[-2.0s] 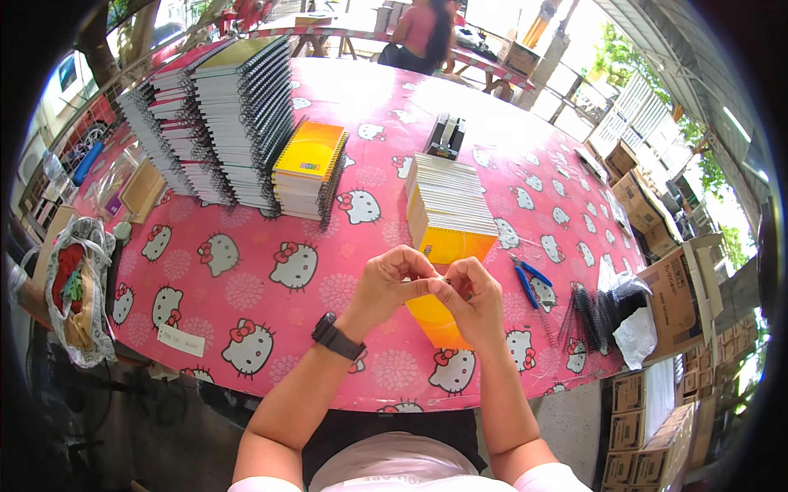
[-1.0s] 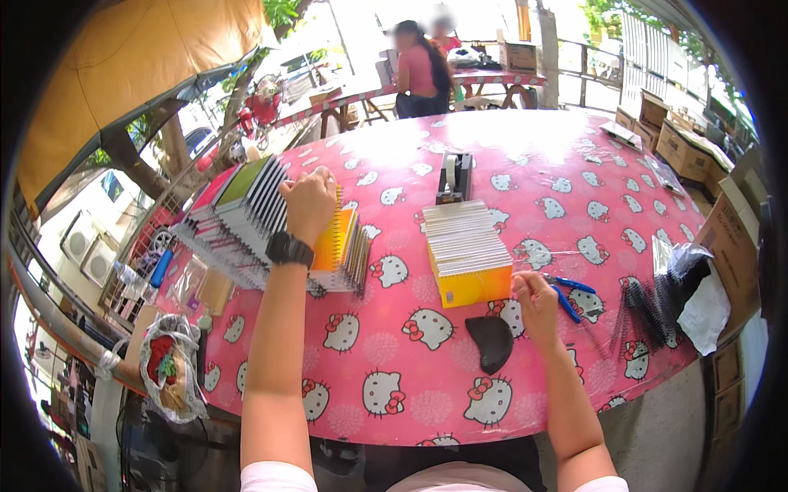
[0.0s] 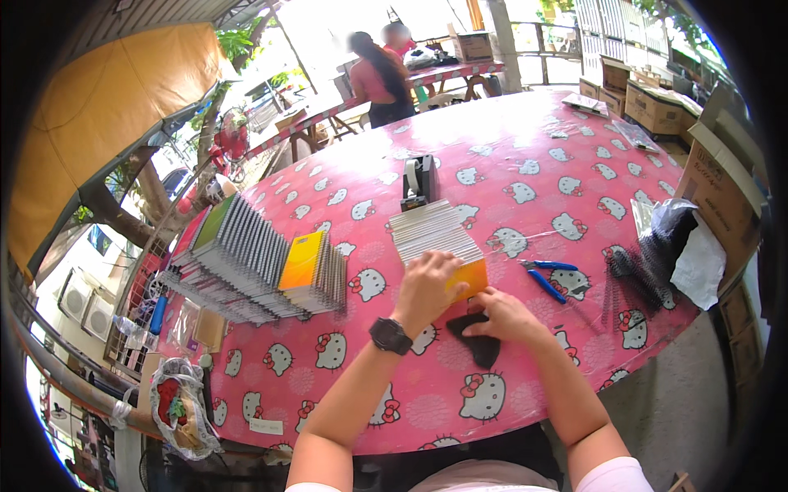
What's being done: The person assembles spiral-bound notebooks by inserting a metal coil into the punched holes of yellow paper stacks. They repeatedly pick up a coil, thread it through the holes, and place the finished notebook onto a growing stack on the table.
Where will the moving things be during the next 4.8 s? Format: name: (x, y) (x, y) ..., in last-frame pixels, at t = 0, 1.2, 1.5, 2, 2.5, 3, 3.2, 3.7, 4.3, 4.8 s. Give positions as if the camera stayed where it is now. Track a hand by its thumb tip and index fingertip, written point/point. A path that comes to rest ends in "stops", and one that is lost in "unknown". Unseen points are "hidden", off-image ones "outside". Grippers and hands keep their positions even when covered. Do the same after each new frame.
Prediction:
yellow notebook: (458, 283) (414, 326) (413, 329) (411, 327) (414, 327) (415, 332) stops
black rubber pad: (477, 339) (489, 340) (489, 340) (489, 340) (489, 340) (489, 340) (489, 340) (489, 340) (497, 327) (494, 315)
black spiral coil: hidden hidden (622, 266) (596, 270) (484, 299) (482, 309) (483, 313) (477, 327) (478, 330) (484, 341)
left hand: (453, 276)/(455, 257) (421, 331)/(438, 310) (420, 328)/(437, 309) (416, 327)/(434, 311) (424, 324)/(431, 311) (426, 331)/(435, 317) (426, 331)/(434, 318) (446, 334)/(442, 323) stops
right hand: (469, 327)/(474, 307) (614, 281)/(623, 273) (627, 266)/(630, 259) (579, 252)/(578, 250) (470, 308)/(463, 298) (476, 314)/(467, 309) (475, 316)/(460, 309) (462, 331)/(464, 321) (502, 316)/(503, 299) (553, 367)/(564, 325)

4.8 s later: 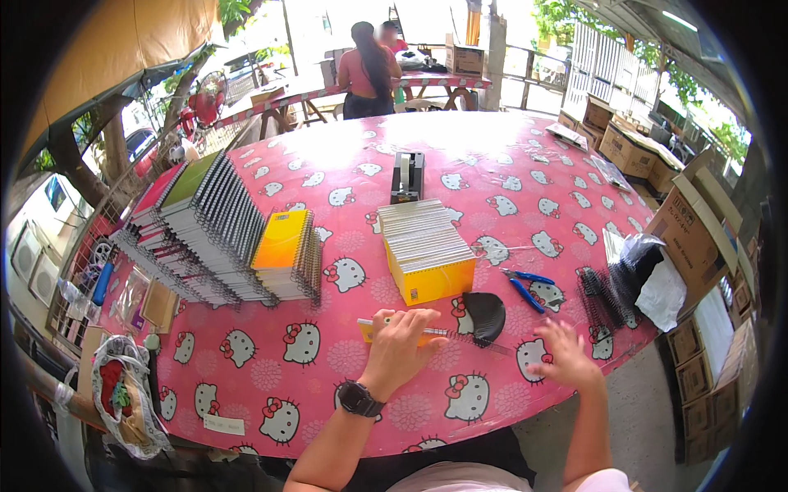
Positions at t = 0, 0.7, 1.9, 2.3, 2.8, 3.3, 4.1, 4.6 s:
yellow notebook: (401, 332) (402, 338) (413, 349) (411, 346) (414, 352) (416, 354) (420, 346) (425, 354)
black rubber pad: (485, 316) (479, 314) (443, 334) (436, 323) (434, 320) (438, 318) hidden hidden
black spiral coil: (474, 341) (456, 336) (446, 355) (422, 344) (437, 344) (435, 350) (427, 331) hidden
left hand: (440, 333)/(434, 325) (413, 336)/(409, 330) (420, 350)/(418, 299) (407, 337)/(403, 313) (399, 336)/(397, 317) (403, 339)/(394, 305) (393, 315)/(399, 311) (392, 319)/(391, 315)
right hand: (528, 371)/(538, 332) (489, 348)/(478, 307) (462, 329)/(444, 326) (439, 323)/(436, 317) (438, 322)/(432, 314) (437, 327)/(436, 315) (413, 325)/(414, 310) (394, 320)/(405, 313)

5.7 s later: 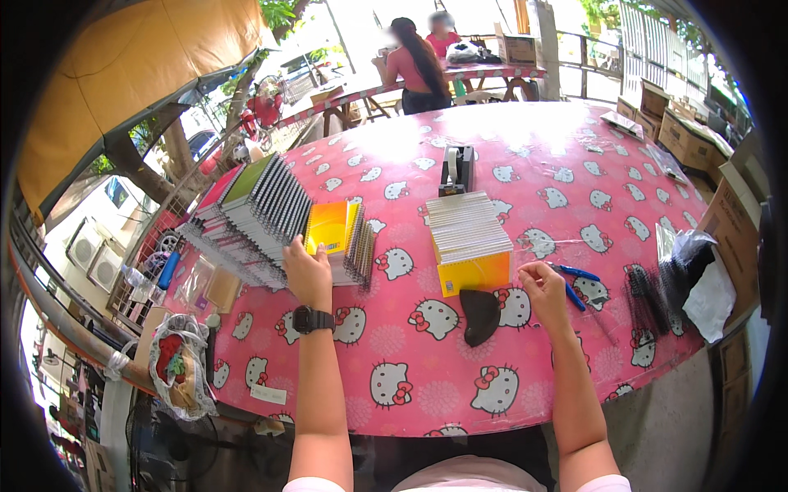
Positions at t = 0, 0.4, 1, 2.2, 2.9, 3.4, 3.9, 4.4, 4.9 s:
yellow notebook: (475, 273) (475, 273) (478, 267) (430, 325) (421, 316) (430, 322) (429, 328) (429, 328) (422, 327)
black rubber pad: (479, 315) (477, 321) (511, 328) (511, 328) (511, 328) (528, 298) (537, 295) (537, 295) (527, 295)
black spiral coil: hidden hidden hidden hidden (603, 288) (558, 301) (496, 316) (493, 323) (492, 331)
left hand: (321, 247)/(300, 236) (345, 245)/(333, 233) (468, 255)/(468, 243) (430, 321)/(428, 294) (434, 309)/(443, 297) (447, 318)/(459, 308) (458, 323)/(457, 317) (460, 327)/(458, 319) (473, 336)/(471, 329)
right hand: (521, 274)/(521, 272) (486, 314)/(491, 296) (517, 281)/(518, 277) (442, 308)/(442, 300) (601, 285)/(604, 272) (513, 304)/(513, 280) (476, 324)/(474, 312) (477, 333)/(472, 320) (524, 304)/(526, 283)

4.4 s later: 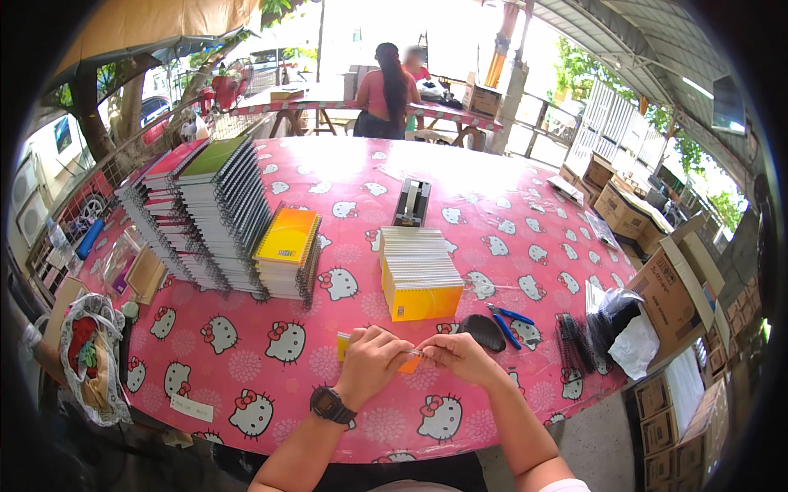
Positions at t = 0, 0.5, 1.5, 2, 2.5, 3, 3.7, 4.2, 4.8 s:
yellow notebook: (379, 353) (373, 352) (391, 362) (398, 360) (399, 354) (411, 364) (419, 363) (411, 362) (407, 361)
black rubber pad: (484, 332) (476, 331) (475, 325) (453, 359) (440, 347) (434, 349) (450, 339) (471, 340) (471, 340)
black spiral coil: (441, 354) (440, 362) (437, 380) (447, 381) (428, 374) (429, 373) (422, 355) (421, 342) (419, 341)
left hand: (409, 355)/(408, 347) (424, 365)/(421, 358) (405, 362)/(399, 351) (409, 371)/(410, 354) (394, 346)/(381, 307) (396, 348)/(394, 339) (401, 348)/(400, 339) (390, 334)/(390, 329) (388, 340)/(386, 330)
right hand: (424, 362)/(420, 350) (469, 339)/(471, 320) (460, 341)/(472, 310) (460, 372)/(436, 362) (447, 357)/(429, 348) (462, 347)/(430, 344) (441, 343)/(452, 317) (400, 338)/(400, 320) (387, 345)/(402, 331)

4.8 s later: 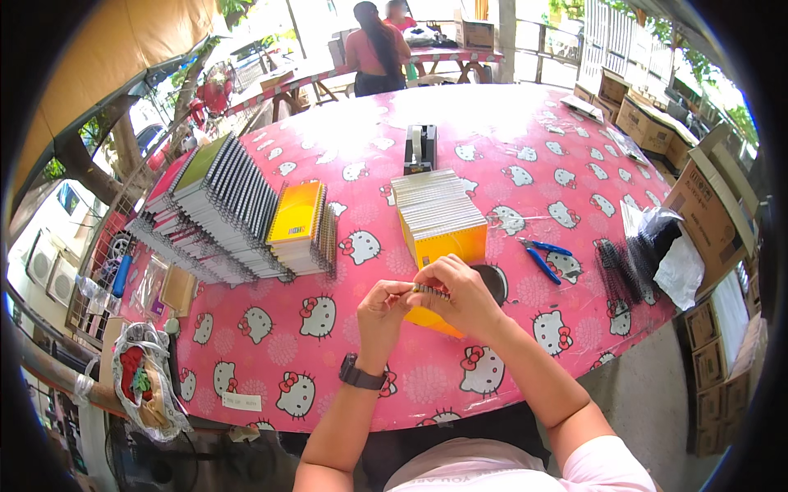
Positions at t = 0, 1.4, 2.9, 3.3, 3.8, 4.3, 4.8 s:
yellow notebook: (433, 316) (300, 206) (293, 211) stops
black spiral coil: (437, 294) hidden (315, 209) stops
left hand: (414, 296)/(410, 286) (335, 201)/(323, 182) (493, 314)/(485, 268) (495, 311)/(489, 266) (496, 308)/(493, 267) (495, 304)/(493, 270) (497, 301)/(495, 273)
right hand: (410, 302)/(424, 284) (482, 252)/(482, 250) (483, 257)/(480, 260) (488, 254)/(484, 257) (494, 258)/(490, 255) (652, 425)/(652, 423) (593, 339)/(592, 338)

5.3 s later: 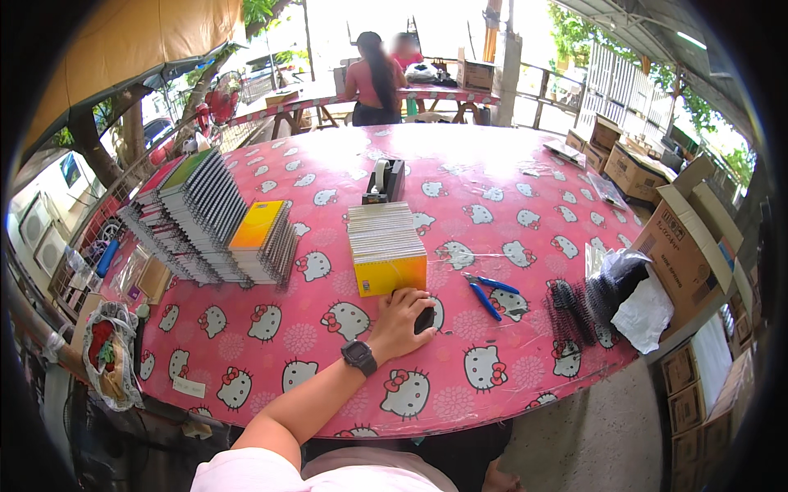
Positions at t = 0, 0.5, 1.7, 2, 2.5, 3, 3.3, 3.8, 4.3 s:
yellow notebook: (392, 276) (392, 276) (392, 276) (392, 276) (409, 278) (405, 273) (395, 296) (367, 308) (376, 307)
black rubber pad: (422, 320) (422, 316) (405, 316) (405, 316) (445, 307) (469, 298) (469, 291) stops
black spiral coil: hidden (645, 423) (370, 259) (438, 288) (438, 290) (438, 291) (438, 291) (415, 307) (422, 307)
left hand: (432, 330)/(432, 304) (432, 332)/(432, 303) (384, 273)/(396, 269) (372, 267)/(379, 258) (404, 269)/(402, 258) (390, 263)/(392, 259) (373, 287)/(375, 280) (376, 310)/(387, 296) (354, 302)/(352, 282)
right hand: (518, 463)/(513, 464) (638, 443)/(633, 438) (361, 267)/(366, 250) (426, 247)/(419, 240) (428, 334)/(445, 309) (451, 318)/(475, 301) (421, 294)/(429, 281) (403, 312)/(404, 298) (402, 313)/(405, 303)

